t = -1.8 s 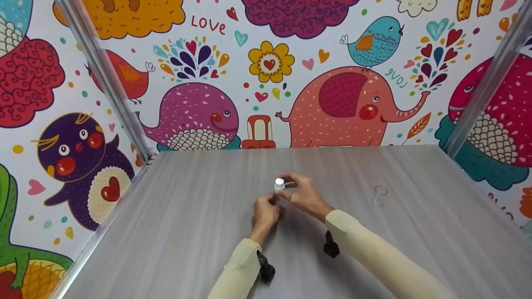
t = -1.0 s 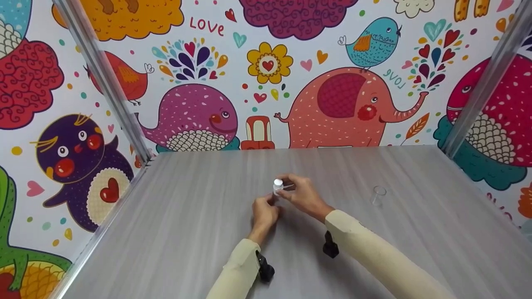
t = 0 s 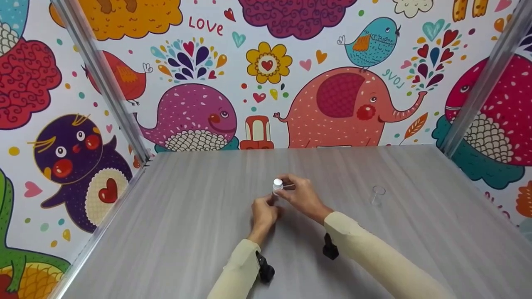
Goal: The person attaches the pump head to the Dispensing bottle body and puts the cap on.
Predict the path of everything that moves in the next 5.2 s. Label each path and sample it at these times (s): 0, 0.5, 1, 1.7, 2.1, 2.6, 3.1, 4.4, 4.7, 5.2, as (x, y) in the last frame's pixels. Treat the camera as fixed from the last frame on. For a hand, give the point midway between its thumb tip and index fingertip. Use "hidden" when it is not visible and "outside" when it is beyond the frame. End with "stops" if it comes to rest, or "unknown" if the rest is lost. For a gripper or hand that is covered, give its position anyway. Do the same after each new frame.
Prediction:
right hand: (276, 190) (282, 190) (299, 189) (320, 190) (336, 190) (351, 190) (367, 190) (376, 199) stops

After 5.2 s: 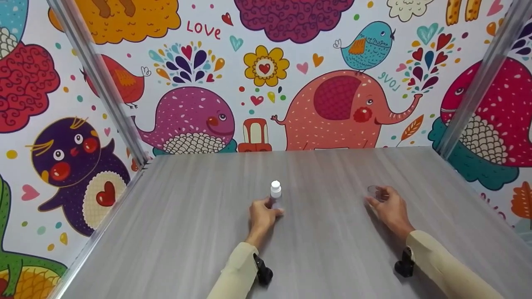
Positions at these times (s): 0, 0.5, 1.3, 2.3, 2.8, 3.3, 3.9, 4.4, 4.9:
clear plastic cap: (375, 194) (373, 189) (368, 183) (350, 176) (345, 174) (338, 174) (329, 172) (320, 171) (312, 172)
right hand: (371, 197) (371, 194) (366, 188) (348, 184) (342, 182) (335, 180) (323, 177) (318, 176) (308, 177)

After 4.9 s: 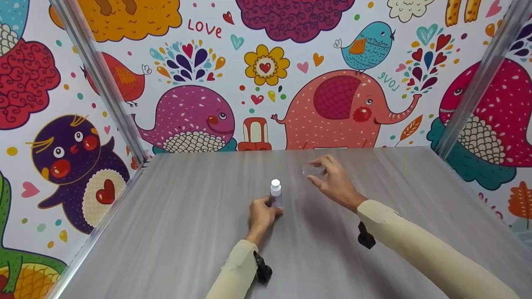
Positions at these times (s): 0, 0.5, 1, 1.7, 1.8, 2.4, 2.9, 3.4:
clear plastic cap: (312, 170) (303, 170) (293, 172) (283, 173) (282, 173) (278, 179) (276, 186) (276, 189)
right hand: (307, 176) (298, 176) (294, 177) (283, 174) (282, 175) (276, 179) (274, 184) (273, 188)

